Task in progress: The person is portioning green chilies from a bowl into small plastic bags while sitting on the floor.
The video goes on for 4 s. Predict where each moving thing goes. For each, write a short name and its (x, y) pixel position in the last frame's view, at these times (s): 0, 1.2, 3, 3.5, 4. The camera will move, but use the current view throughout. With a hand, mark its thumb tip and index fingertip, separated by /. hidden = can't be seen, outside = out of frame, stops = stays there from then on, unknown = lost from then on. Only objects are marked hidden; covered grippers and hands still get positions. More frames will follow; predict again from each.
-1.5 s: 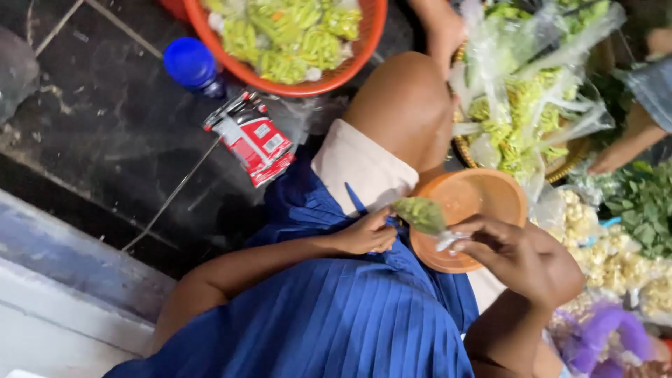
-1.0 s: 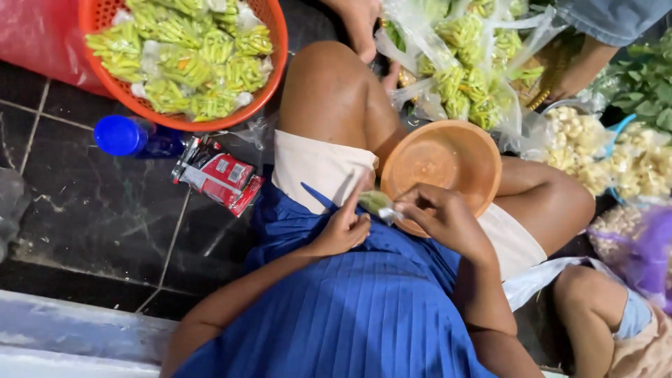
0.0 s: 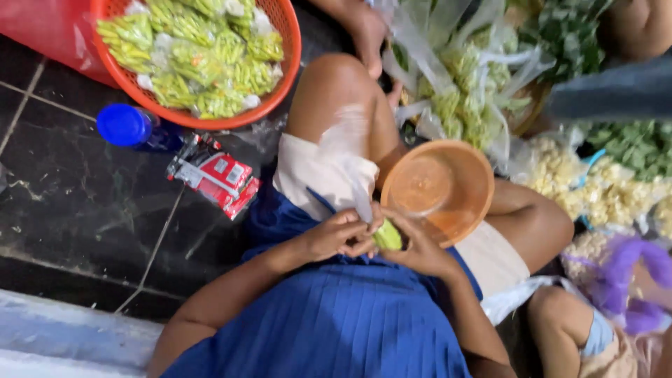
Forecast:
orange plastic bowl: (437, 193) (431, 192) (425, 206) stops
clear plastic chili bag: (378, 225) (494, 224) (526, 61) hidden hidden
left hand: (372, 221)/(371, 235) (397, 218)/(390, 230) (391, 232)/(410, 235) (383, 237)/(407, 236) (382, 232)/(405, 233)
right hand: (375, 257)/(375, 212) (558, 247)/(560, 239) (537, 74)/(538, 80) (416, 62)/(423, 27) (482, 115)/(477, 116)

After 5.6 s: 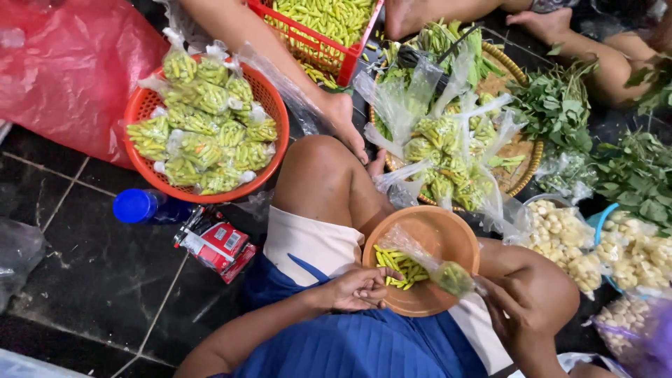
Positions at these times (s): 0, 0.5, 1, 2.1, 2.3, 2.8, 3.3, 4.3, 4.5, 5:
clear plastic chili bag: (441, 271) (492, 305) (381, 140) hidden hidden hidden hidden hidden hidden hidden
clear plastic chili bag: hidden hidden hidden (430, 157) (471, 180) (427, 270) (437, 276) (472, 291) (472, 289) (408, 206)
left hand: (386, 272)/(401, 278) (378, 285)/(393, 290) (382, 288)/(398, 293) (375, 295)/(395, 295) (377, 291)/(394, 296) (376, 294)/(395, 288) (377, 281)/(391, 288) (375, 282)/(387, 288) (376, 281)/(389, 289) (375, 292)/(389, 287)
right hand: (484, 296)/(481, 282) (605, 325)/(588, 312) (481, 137)/(477, 140) (433, 164)/(434, 155) (488, 187)/(488, 174) (440, 277)/(439, 259) (464, 281)/(466, 275) (543, 308)/(559, 310) (549, 328)/(547, 299) unknown

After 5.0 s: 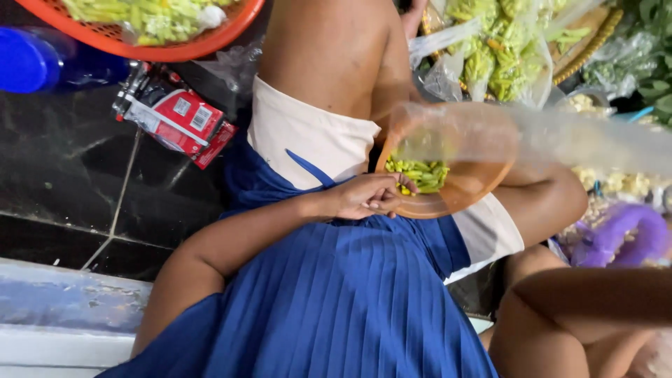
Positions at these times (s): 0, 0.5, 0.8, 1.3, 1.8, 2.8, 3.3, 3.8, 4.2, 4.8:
orange plastic bowl: (447, 160) (432, 161) (443, 157) (449, 160) (448, 162) (441, 170) (438, 163) (431, 168) (439, 167) (442, 167)
clear plastic chili bag: (468, 84) outside hidden hidden hidden hidden hidden hidden hidden hidden
clear plastic chili bag: hidden hidden hidden (474, 14) (516, 178) (501, 206) hidden hidden hidden hidden
left hand: (395, 193)/(413, 190) (401, 180)/(418, 193) (397, 180)/(416, 193) (394, 192)/(419, 194) (394, 195)/(413, 195) (390, 182)/(406, 197) (388, 185)/(405, 190) (392, 181)/(404, 195) (394, 180)/(405, 195) (391, 185)/(404, 195)

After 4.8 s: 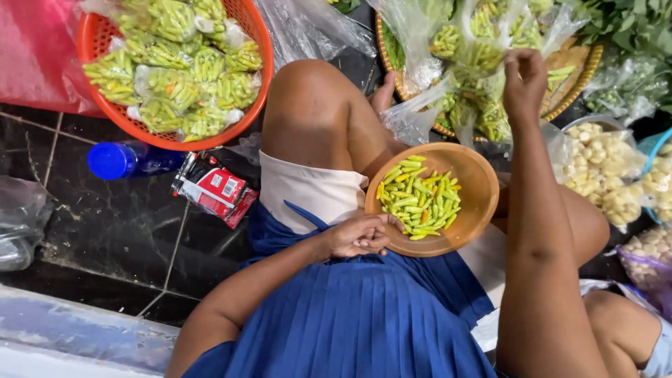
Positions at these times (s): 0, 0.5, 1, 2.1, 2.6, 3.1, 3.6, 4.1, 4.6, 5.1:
orange plastic bowl: (433, 198) (429, 196) (424, 193) (423, 201) (422, 208) (414, 208) (420, 207) (428, 201) (429, 202) (428, 194)
clear plastic chili bag: (483, 61) (484, 210) (440, 188) (539, 228) (482, 132) hidden hidden hidden hidden hidden
clear plastic chili bag: hidden hidden hidden hidden hidden hidden (449, 48) (486, 49) (454, 226) (453, 224)
left hand: (386, 220)/(399, 229) (383, 222)/(398, 227) (375, 228)/(394, 222) (378, 225)/(391, 230) (378, 225)/(392, 235) (376, 239)/(395, 237) (374, 240)/(396, 246) (376, 235)/(396, 237) (379, 236)/(393, 237) (378, 228)/(395, 222)
right hand: (510, 58)/(512, 57) (531, 190)/(533, 182) (455, 203)/(477, 186) (644, 299)/(636, 290) (579, 146)/(588, 152) (362, 10)/(358, 9) (452, 57)/(466, 49) (490, 67)/(497, 40) (462, 237)/(485, 212) (486, 226)/(488, 223)

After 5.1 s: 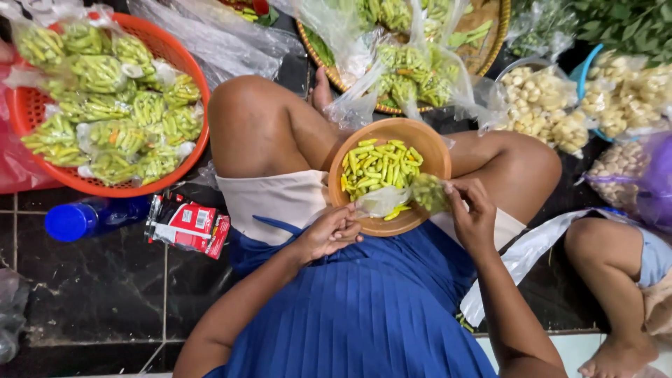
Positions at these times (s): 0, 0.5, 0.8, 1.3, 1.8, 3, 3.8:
orange plastic bowl: (390, 175) (388, 184) (389, 189) (385, 190) stops
clear plastic chili bag: (416, 194) (453, 194) (447, 214) (437, 206) (258, 34) hidden hidden
clear plastic chili bag: hidden hidden hidden hidden hidden (432, 65) (415, 208)
left hand: (352, 219)/(367, 210) (353, 218)/(366, 218) (353, 225)/(367, 222) (351, 225)/(364, 225) (353, 220)/(364, 222) (350, 224)/(366, 229) (348, 226)/(351, 232)
right hand: (445, 188)/(446, 184) (499, 199)/(501, 186) (495, 211)/(486, 191) (514, 204)/(511, 189) (396, 7)/outside (445, 75)/(447, 71) (435, 227)/(449, 200)

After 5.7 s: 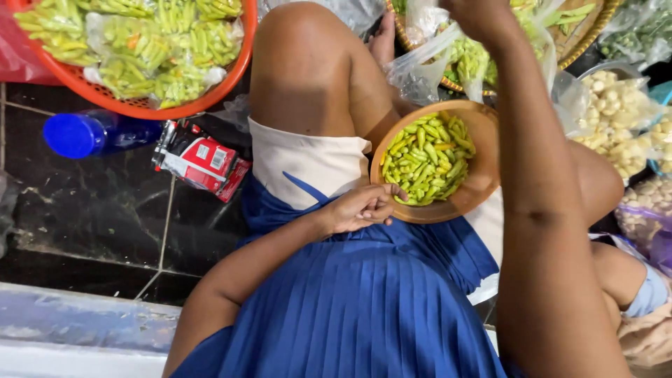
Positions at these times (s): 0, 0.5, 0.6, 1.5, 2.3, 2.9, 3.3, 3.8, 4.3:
orange plastic bowl: (437, 161) (441, 157) (441, 155) (435, 159) (427, 164) (428, 171) (425, 167) (437, 160) (437, 158)
clear plastic chili bag: hidden (505, 73) (500, 69) (501, 161) (511, 200) (517, 113) hidden hidden hidden
clear plastic chili bag: (441, 50) (441, 50) (441, 50) (441, 50) (441, 50) (441, 50) (441, 50) (441, 50) (463, 30)

